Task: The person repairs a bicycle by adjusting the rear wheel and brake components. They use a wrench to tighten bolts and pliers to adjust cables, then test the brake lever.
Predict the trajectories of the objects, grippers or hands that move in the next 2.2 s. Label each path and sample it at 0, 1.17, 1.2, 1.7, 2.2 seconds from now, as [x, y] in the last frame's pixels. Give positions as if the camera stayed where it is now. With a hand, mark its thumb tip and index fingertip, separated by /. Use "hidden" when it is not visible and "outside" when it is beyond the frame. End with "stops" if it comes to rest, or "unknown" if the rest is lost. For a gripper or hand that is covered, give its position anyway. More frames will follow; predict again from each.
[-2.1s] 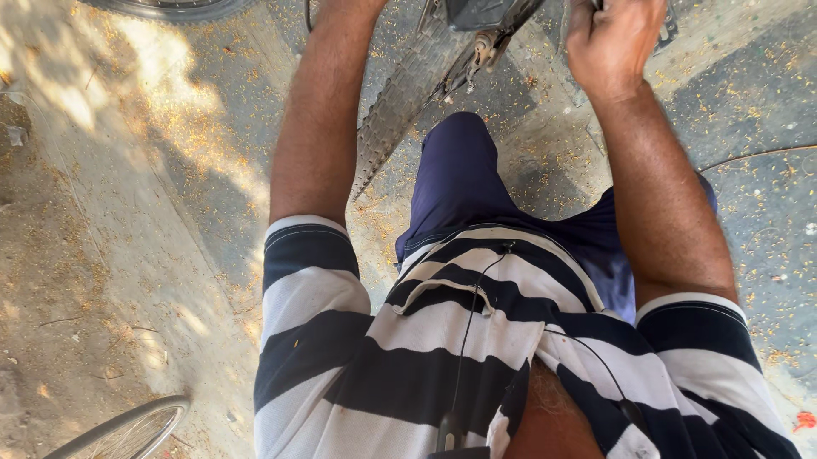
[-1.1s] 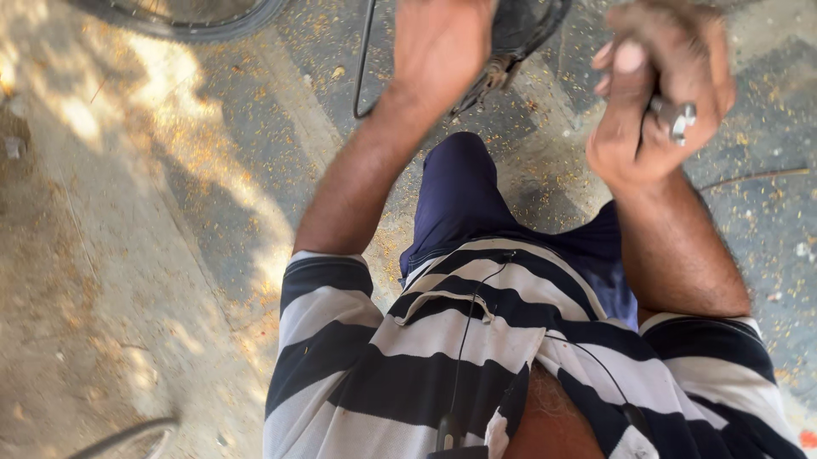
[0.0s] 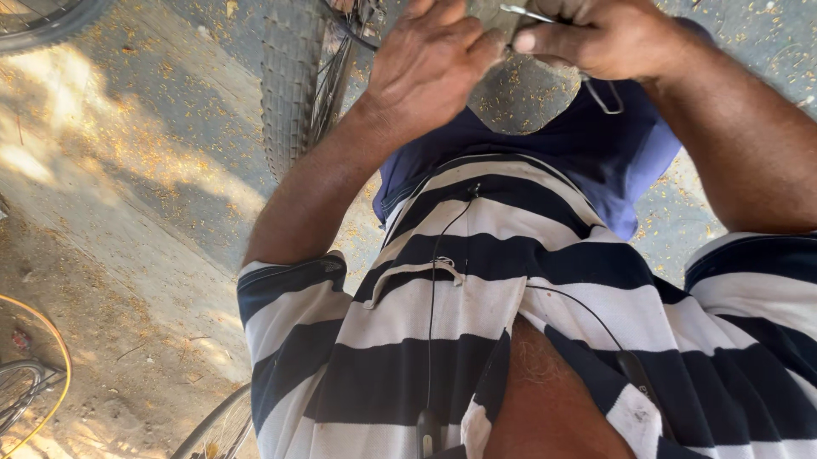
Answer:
small steel wrench: [534, 15] hidden hidden outside hidden
black brake cable: [347, 28] [238, 10] [243, 16] [295, 56] [306, 57]
left hand: [481, 48]/[482, 32] [388, 42]/[384, 41] [389, 44]/[385, 42] [395, 53]/[392, 52] [406, 63]/[403, 63]
right hand: [531, 43]/[543, 55] [727, 14]/[725, 21] [714, 20]/[713, 27] outside outside

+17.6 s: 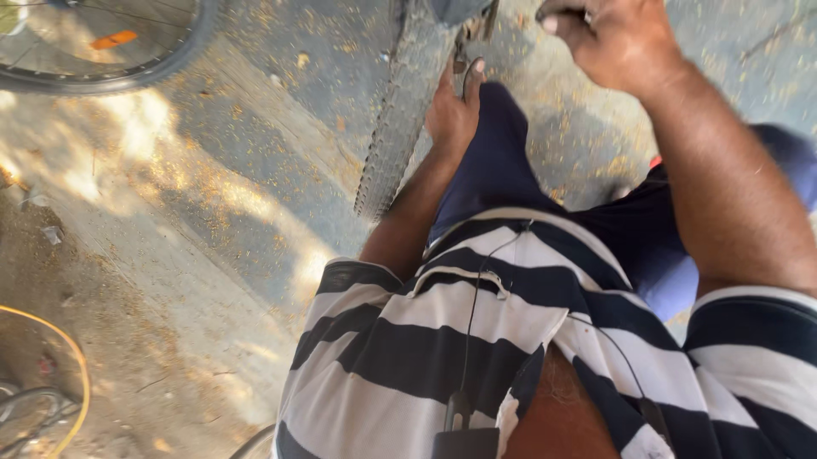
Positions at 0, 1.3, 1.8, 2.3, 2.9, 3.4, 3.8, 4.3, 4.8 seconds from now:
small metal cable bolt with nut: hidden hidden hidden hidden hidden hidden [537, 13] [552, 4] outside
right hand: [558, 20]/[557, 17] outside outside outside outside outside unknown

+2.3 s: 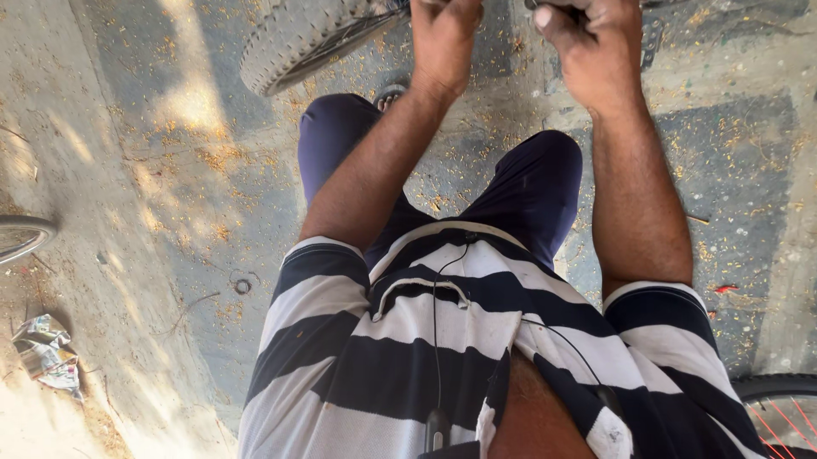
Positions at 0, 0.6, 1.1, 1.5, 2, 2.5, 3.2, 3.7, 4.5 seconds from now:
small metal cable bolt with nut: hidden hidden hidden [497, 45] [505, 47] [526, 53] hidden hidden hidden
left hand: outside/[464, 17] [456, 22]/[464, 13] [476, 34]/[499, 10] [486, 56]/[512, 14] [501, 51]/[520, 10] [515, 57]/[520, 44] [532, 69]/[534, 62] outside [501, 28]/[489, 25]
right hand: [538, 16]/[544, 21] [542, 11]/[543, 11] outside/[549, 10] unknown

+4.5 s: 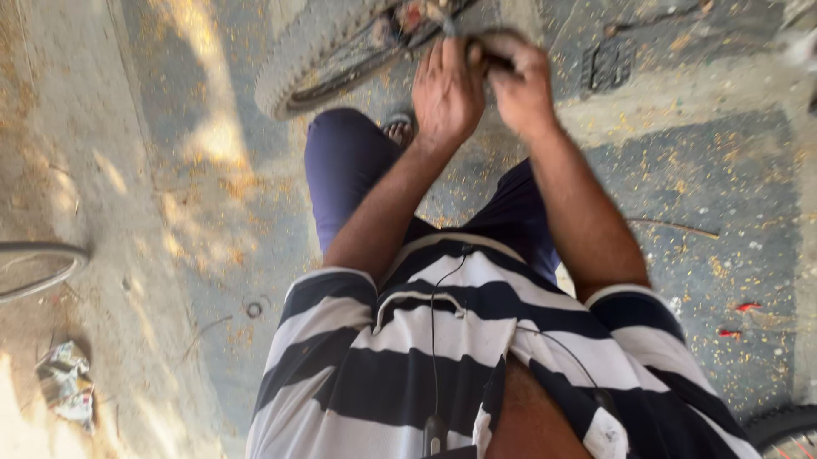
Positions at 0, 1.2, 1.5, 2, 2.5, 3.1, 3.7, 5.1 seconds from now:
left hand: [477, 47]/[467, 46] [467, 62]/[468, 64] [461, 62]/[465, 82] [458, 61]/[463, 71] [463, 58]/[461, 57] [449, 58]/[455, 50] [450, 83]/[449, 73] [435, 93]/[434, 80]
right hand: [488, 66]/[472, 41] [484, 74]/[489, 58] [485, 74]/[493, 55] [489, 72]/[494, 58] [486, 73]/[492, 56] [466, 78]/[470, 65] [465, 81]/[462, 64] [429, 84]/[427, 69]

